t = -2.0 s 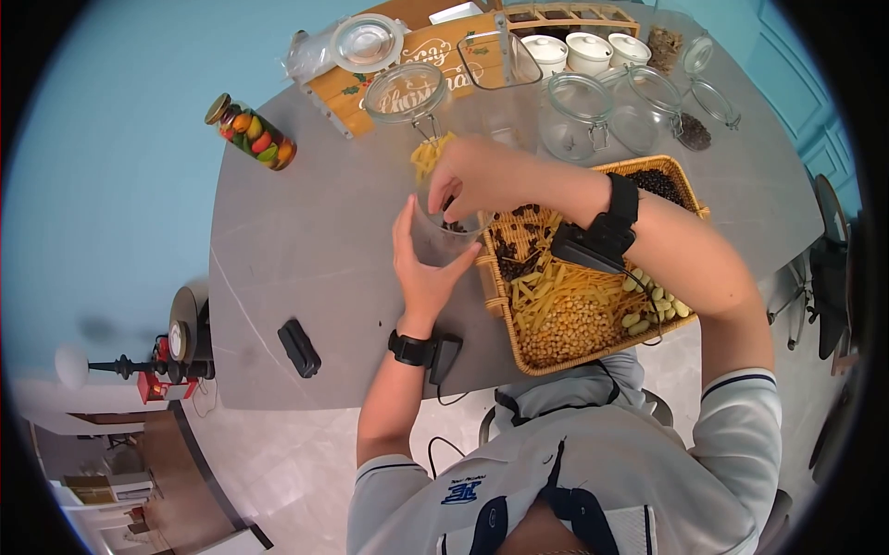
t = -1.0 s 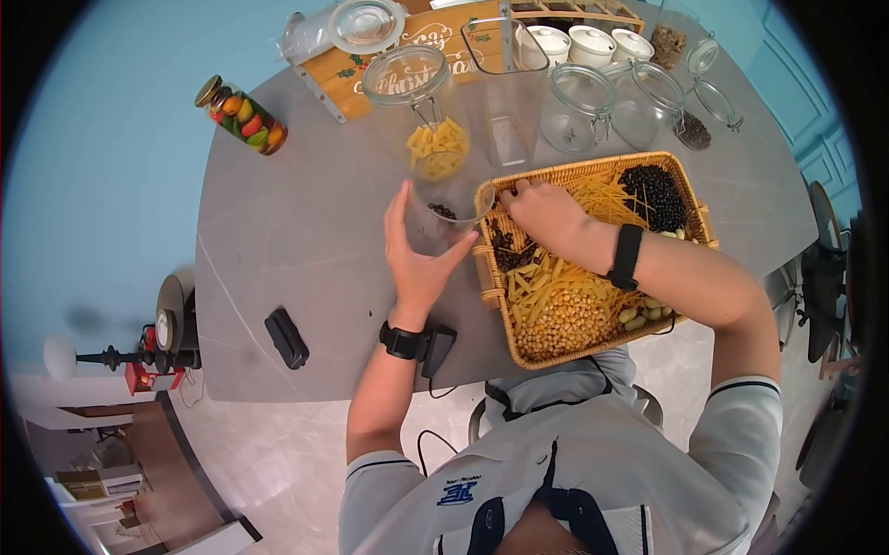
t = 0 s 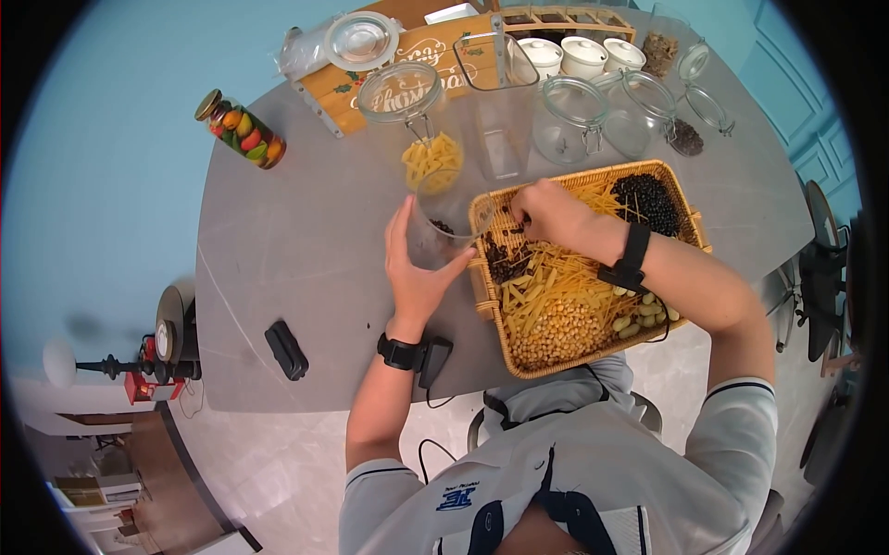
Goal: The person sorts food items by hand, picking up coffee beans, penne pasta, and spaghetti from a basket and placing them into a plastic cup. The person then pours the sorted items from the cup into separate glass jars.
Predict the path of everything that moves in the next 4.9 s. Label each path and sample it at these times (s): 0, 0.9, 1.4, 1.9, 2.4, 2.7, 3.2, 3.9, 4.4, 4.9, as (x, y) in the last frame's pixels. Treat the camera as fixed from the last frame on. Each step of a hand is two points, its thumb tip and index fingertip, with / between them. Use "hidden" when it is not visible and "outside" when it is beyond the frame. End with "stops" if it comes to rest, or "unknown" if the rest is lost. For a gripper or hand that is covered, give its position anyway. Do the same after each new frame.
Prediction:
pinch of coffee beans: hidden hidden hidden hidden hidden hidden (506, 231) (445, 212) hidden hidden
right hand: (530, 227)/(523, 219) (517, 242)/(508, 235) (528, 249)/(513, 239) (527, 263)/(518, 237) (501, 276)/(490, 249) (499, 273)/(493, 256) (507, 228)/(503, 226) (445, 208)/(437, 201) (465, 170)/(448, 168) (491, 239)/(485, 229)

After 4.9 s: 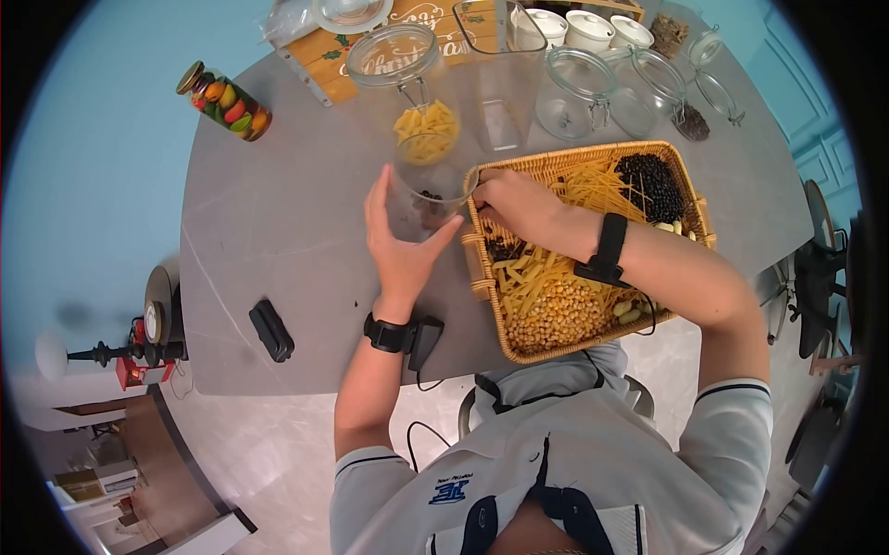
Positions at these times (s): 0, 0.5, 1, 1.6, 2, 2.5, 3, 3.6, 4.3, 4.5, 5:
pinch of coffee beans: hidden hidden hidden hidden (510, 203) (432, 175) hidden hidden hidden hidden hidden
pinch of coffee beans: hidden hidden hidden hidden hidden hidden hidden hidden (503, 249) (500, 243) (465, 170)
right hand: (487, 213)/(481, 203) (510, 213)/(502, 205) (520, 218)/(508, 214) (516, 220)/(510, 212) (516, 210)/(511, 198) (448, 175)/(440, 161) (530, 230)/(519, 226) (502, 244)/(494, 236) (508, 257)/(496, 246) (507, 249)/(497, 239) (475, 171)/(469, 154)

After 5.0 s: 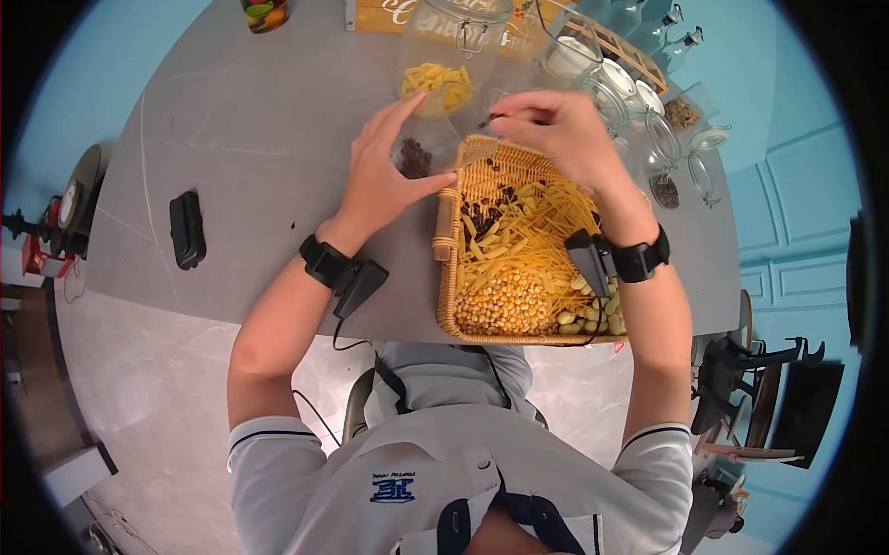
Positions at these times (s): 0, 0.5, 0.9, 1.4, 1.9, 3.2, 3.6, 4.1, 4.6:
pinch of coffee beans: hidden hidden (509, 191) (488, 200) (522, 131) hidden hidden hidden hidden
right hand: (497, 127)/(494, 113) (519, 138)/(512, 128) (513, 198)/(507, 182) (496, 202)/(494, 192) (521, 135)/(518, 131) (482, 233)/(470, 205) (488, 236)/(476, 211) (480, 228)/(476, 211) (481, 208)/(478, 198)

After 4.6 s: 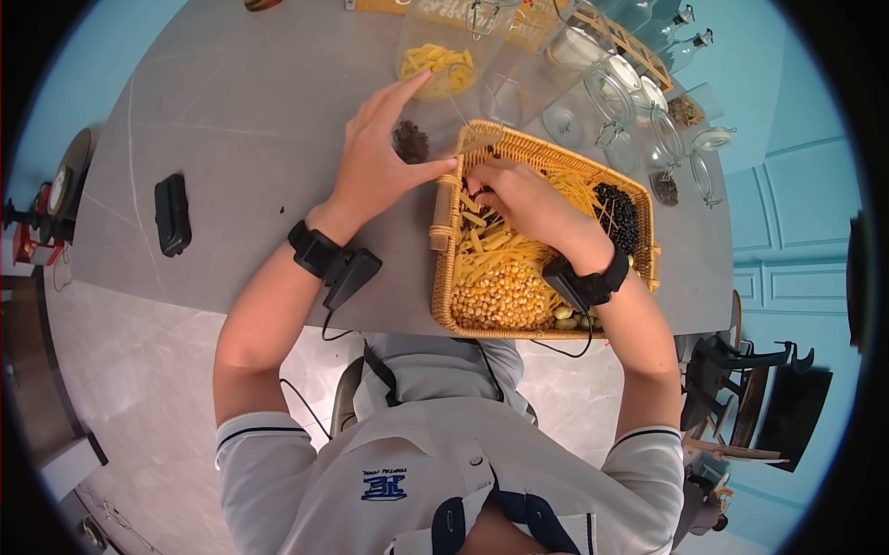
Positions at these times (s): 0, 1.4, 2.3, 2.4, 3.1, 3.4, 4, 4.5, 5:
right hand: (481, 197)/(478, 185) (495, 99)/(482, 84) (506, 171)/(499, 164) (511, 167)/(501, 159) (496, 155)/(488, 140) (487, 159)/(474, 152) (482, 170)/(474, 160) (486, 172)/(486, 163) (518, 122)/(515, 108)

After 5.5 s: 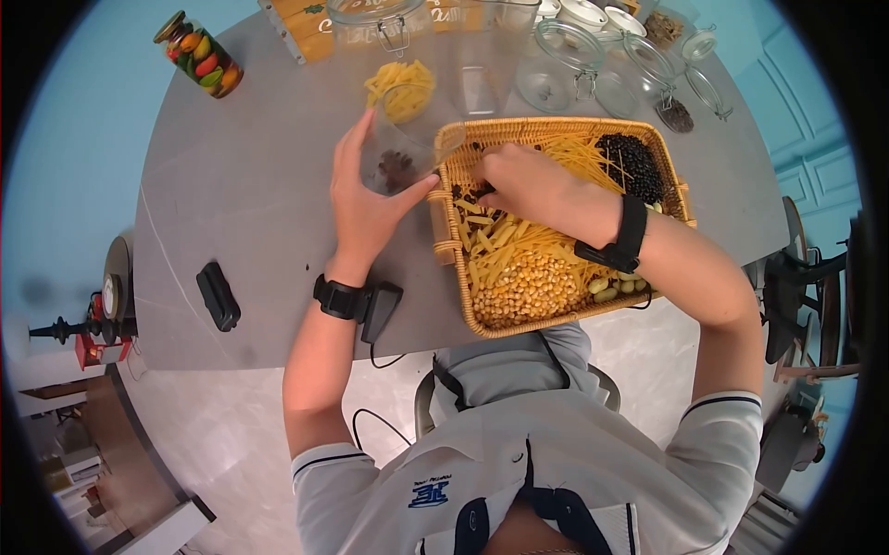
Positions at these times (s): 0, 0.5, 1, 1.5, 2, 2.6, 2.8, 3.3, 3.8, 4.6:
right hand: (489, 199)/(484, 183) (491, 173)/(492, 169) (439, 128)/(426, 117) (492, 204)/(483, 195) (483, 211)/(470, 194) (480, 208)/(477, 202) (489, 178)/(488, 174) (432, 134)/(424, 125) (463, 191)/(461, 174) (460, 203)/(456, 192)

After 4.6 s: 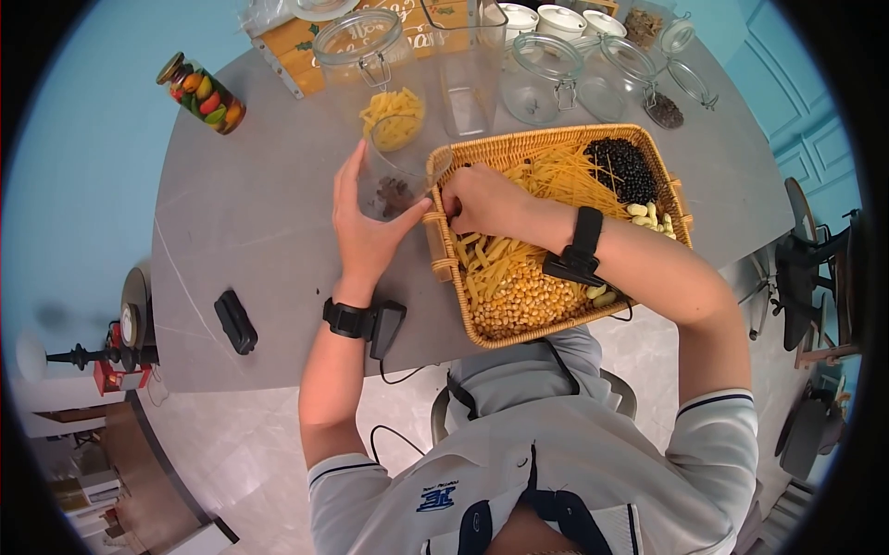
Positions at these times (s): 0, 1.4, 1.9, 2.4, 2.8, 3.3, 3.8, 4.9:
right hand: (456, 223)/(452, 212) (489, 214)/(483, 196) (498, 206)/(479, 201) (488, 193)/(487, 184) (421, 150)/(417, 142) (480, 155)/(476, 147) (491, 187)/(486, 177) (501, 176)/(491, 169)

